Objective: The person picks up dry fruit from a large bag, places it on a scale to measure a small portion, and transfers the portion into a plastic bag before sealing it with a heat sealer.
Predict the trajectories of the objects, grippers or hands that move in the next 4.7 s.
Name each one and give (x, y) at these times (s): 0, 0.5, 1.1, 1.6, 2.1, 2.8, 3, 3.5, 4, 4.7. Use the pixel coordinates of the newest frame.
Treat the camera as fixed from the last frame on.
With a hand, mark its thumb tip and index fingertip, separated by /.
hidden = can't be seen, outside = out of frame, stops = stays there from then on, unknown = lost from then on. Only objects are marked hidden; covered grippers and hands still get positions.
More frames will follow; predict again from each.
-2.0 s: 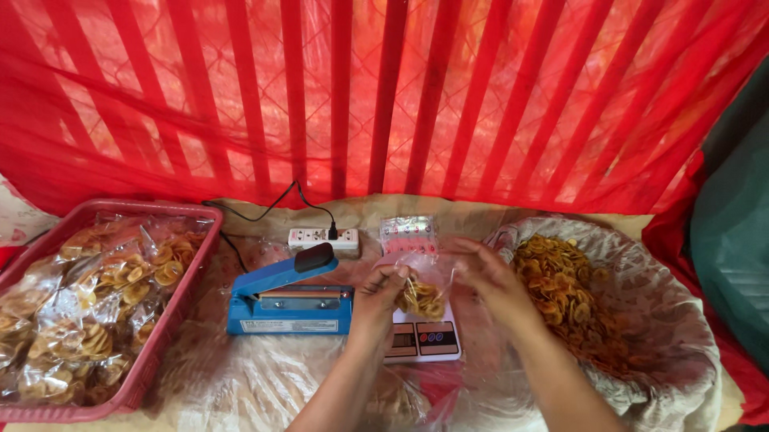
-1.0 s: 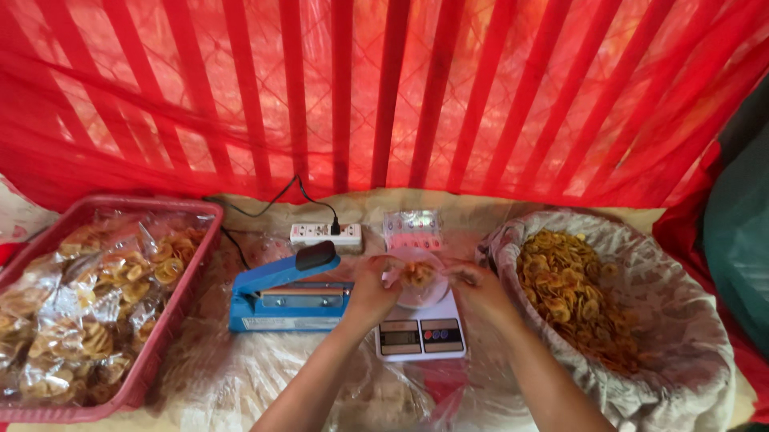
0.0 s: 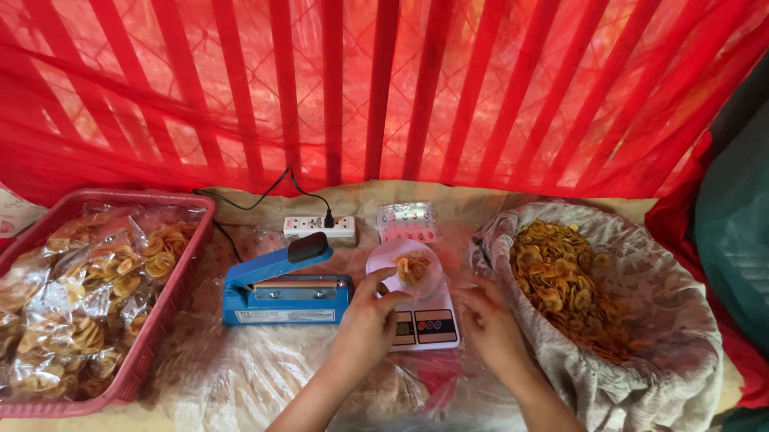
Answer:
small clear plastic bag of dried fruit chips: (412, 270) (412, 270) (441, 289) (431, 293) (434, 282) (436, 283) (422, 299) (428, 296) (429, 302) (428, 295)
left hand: (390, 314)/(408, 298) (387, 330)/(407, 310) (404, 285)/(403, 275) (414, 282)/(412, 271) (434, 259)/(430, 252) (407, 299)/(409, 296) (431, 311)/(418, 284) (413, 302)/(420, 289) (411, 282)/(410, 282) (405, 273)/(411, 274)
right hand: (464, 309)/(455, 292) (444, 305)/(433, 284) (456, 273)/(460, 268) (462, 272)/(454, 261) (458, 266)/(452, 256) (462, 267)/(450, 264) (441, 277)/(431, 273) (459, 274)/(449, 272) (459, 272)/(456, 269) (455, 274)/(449, 269)

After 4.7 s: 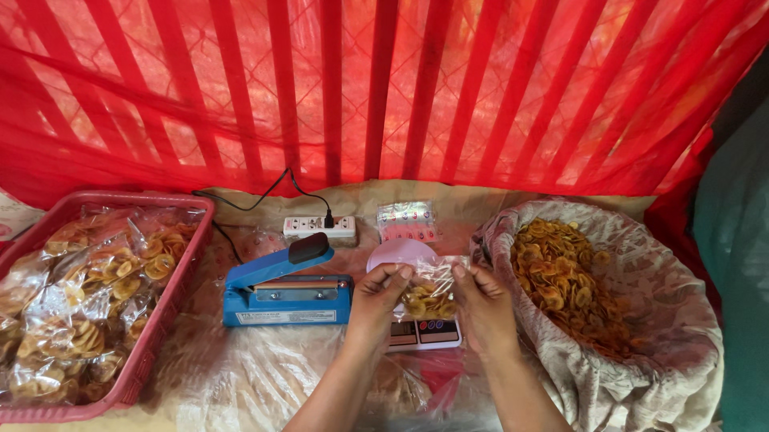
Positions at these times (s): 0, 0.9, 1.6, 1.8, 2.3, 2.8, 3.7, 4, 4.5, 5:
small clear plastic bag of dried fruit chips: (429, 294) (426, 303) (413, 302) (422, 306) (395, 306) (297, 292) stops
left hand: (405, 273)/(412, 274) (376, 272)/(386, 271) (392, 280)/(404, 284) (402, 284)/(411, 287) (350, 287)/(359, 279) (265, 308)/(284, 306) (291, 289)/(304, 297) (280, 292)/(297, 300) (263, 290)/(281, 298) (267, 293)/(278, 297)
right hand: (456, 273)/(449, 268) (441, 277)/(436, 271) (457, 281)/(449, 274) (449, 287)/(441, 282) (416, 284)/(410, 279) (321, 271)/(310, 261) (332, 300)/(311, 292) (329, 299)/(310, 286) (330, 296)/(311, 287) (335, 289)/(318, 278)

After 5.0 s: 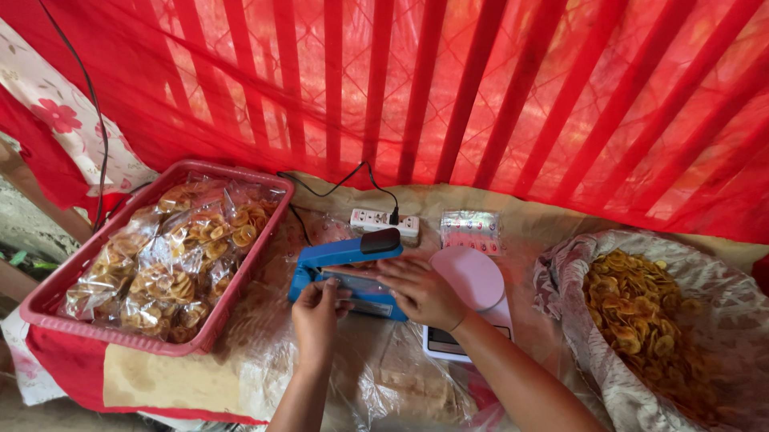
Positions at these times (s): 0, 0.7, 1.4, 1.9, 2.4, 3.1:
left hand: (330, 282)/(339, 286) (334, 282)/(330, 281) (350, 290)/(348, 283) stops
right hand: (394, 289)/(379, 276) (372, 307)/(360, 275) (393, 280)/(386, 255) (383, 266)/(373, 241) (409, 248)/(406, 218) (366, 300)/(357, 263)

